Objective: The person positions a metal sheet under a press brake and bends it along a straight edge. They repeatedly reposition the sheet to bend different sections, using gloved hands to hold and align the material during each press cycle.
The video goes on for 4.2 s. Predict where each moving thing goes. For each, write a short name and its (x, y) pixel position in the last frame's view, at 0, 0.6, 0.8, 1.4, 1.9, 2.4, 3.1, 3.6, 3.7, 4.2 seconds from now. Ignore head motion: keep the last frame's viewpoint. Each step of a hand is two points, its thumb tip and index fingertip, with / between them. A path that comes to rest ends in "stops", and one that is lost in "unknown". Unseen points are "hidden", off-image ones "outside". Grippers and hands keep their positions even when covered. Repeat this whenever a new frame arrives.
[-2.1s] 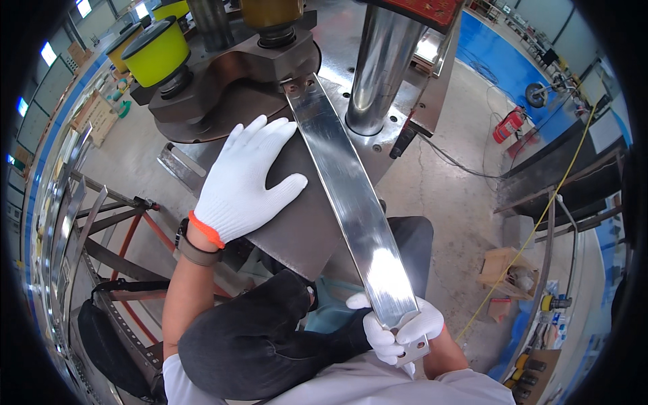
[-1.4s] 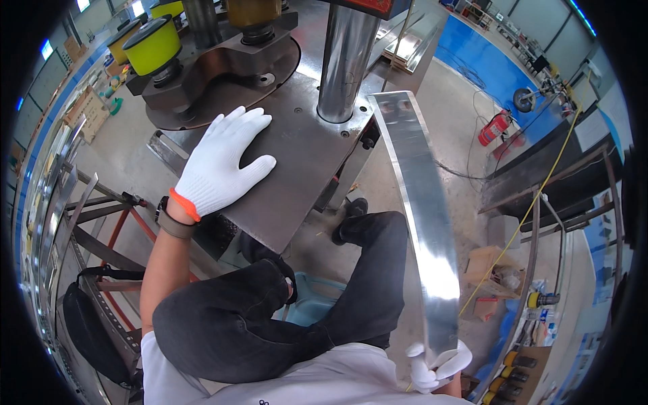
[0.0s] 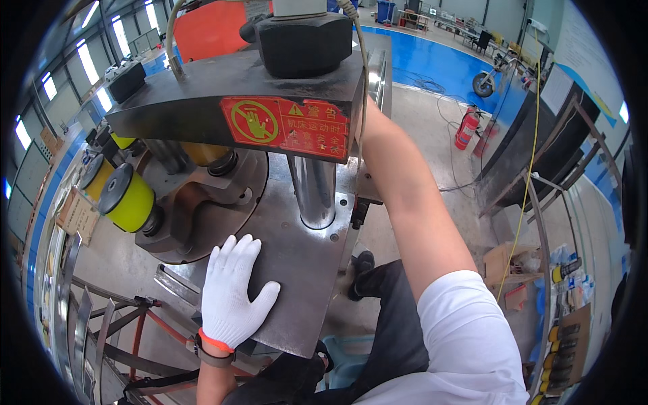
shiny steel strip with pen marks: hidden hidden hidden hidden (386, 78) (390, 95) (417, 160) (461, 210) (473, 204) (337, 244)
left hand: (269, 286)/(257, 244) (271, 286)/(265, 243) (270, 287)/(265, 245) (264, 287)/(258, 247) (271, 284)/(264, 244) (274, 282)/(266, 242) (271, 277)/(265, 242) (270, 277)/(264, 243) (270, 277)/(263, 242) (231, 259)/(225, 239)
right hand: (318, 77)/(315, 86) (325, 95)/(331, 99) (328, 97)/(333, 100) (337, 99)/(350, 87) (365, 101)/(374, 99) (385, 109)/(385, 112) (411, 137)/(399, 135) (463, 312)/(448, 274) (472, 336)/(457, 298) outside/(436, 404)

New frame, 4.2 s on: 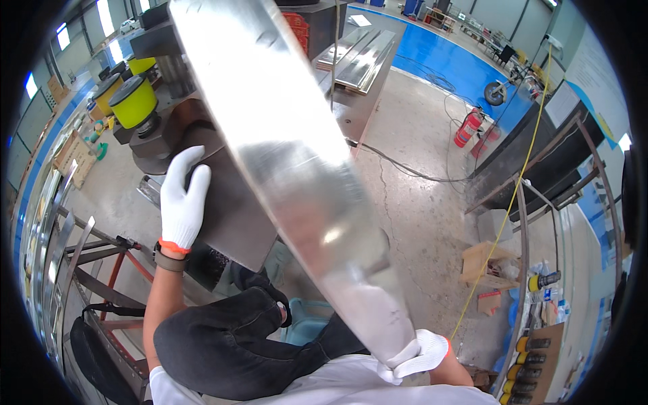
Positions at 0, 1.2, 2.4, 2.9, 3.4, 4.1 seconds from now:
shiny steel strip with pen marks: (299, 172) (329, 228) (340, 231) (333, 225) (321, 221) (354, 228)
left hand: (201, 172)/(200, 155) (236, 194)/(236, 156) (241, 188)/(244, 152) (239, 193)/(243, 152) (239, 216)/(240, 163) (249, 188)/(248, 147)
right hand: (396, 375)/(386, 369) (374, 261)/(344, 253) (447, 294)/(422, 269) (428, 285)/(419, 284) (367, 304)/(361, 306) (425, 320)/(420, 313)

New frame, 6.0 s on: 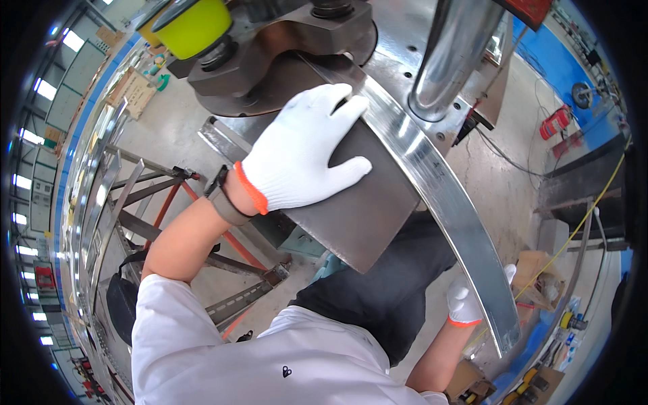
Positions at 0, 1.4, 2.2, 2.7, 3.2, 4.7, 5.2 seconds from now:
shiny steel strip with pen marks: (446, 192) (434, 188) stops
left hand: (356, 161)/(364, 100) (355, 150)/(345, 89) stops
right hand: (493, 264)/(476, 244) (482, 329)/(494, 316) (487, 330)/(509, 293) (483, 331)/(507, 295) (486, 333)/(510, 293) (485, 340)/(509, 291) (482, 337)/(510, 291)

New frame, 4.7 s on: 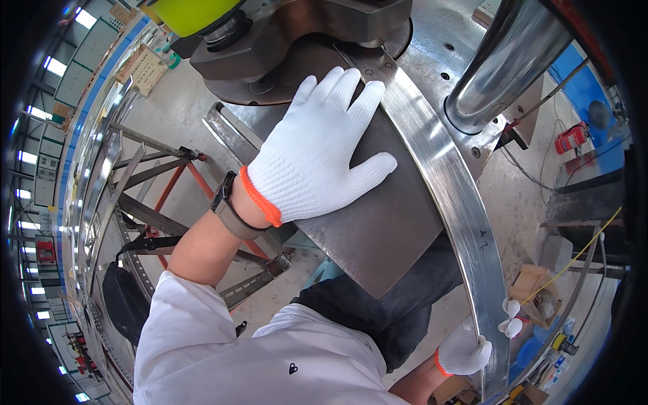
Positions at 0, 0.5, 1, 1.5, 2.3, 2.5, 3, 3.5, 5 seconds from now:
left hand: (379, 161)/(377, 85) (377, 159)/(377, 84) (376, 156)/(374, 86) (377, 158)/(376, 90) (376, 157)/(381, 89) (375, 162)/(389, 95) stops
right hand: (484, 363)/(515, 317) (482, 359)/(516, 317) (481, 354)/(514, 318) (490, 361)/(516, 326) (486, 358)/(511, 326) (481, 357)/(507, 333) (470, 362)/(501, 341) stops

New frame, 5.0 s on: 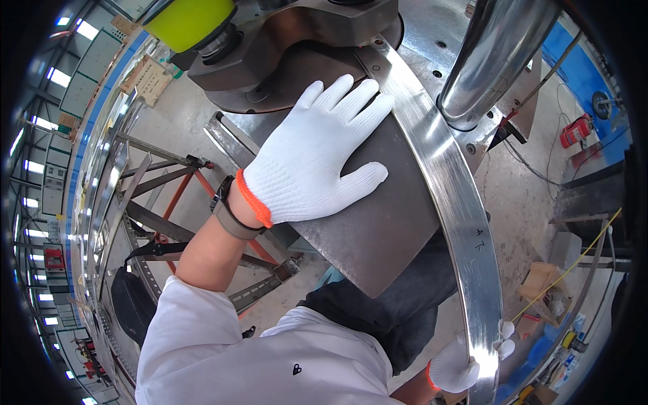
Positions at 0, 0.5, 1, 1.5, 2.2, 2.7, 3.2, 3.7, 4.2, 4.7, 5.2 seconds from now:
shiny steel strip with pen marks: (461, 202) (458, 202) (461, 202) (460, 202) (459, 202) (458, 201) (458, 201) (458, 195) (456, 187) stops
right hand: (473, 364)/(507, 337) (483, 358)/(504, 331) (475, 363)/(506, 334) (479, 362)/(506, 334) (488, 370)/(507, 338) (478, 395)/(496, 370) (477, 388)/(495, 370) (478, 380)/(507, 360) (476, 375)/(506, 347) (479, 376)/(501, 350) (478, 373)/(501, 349)

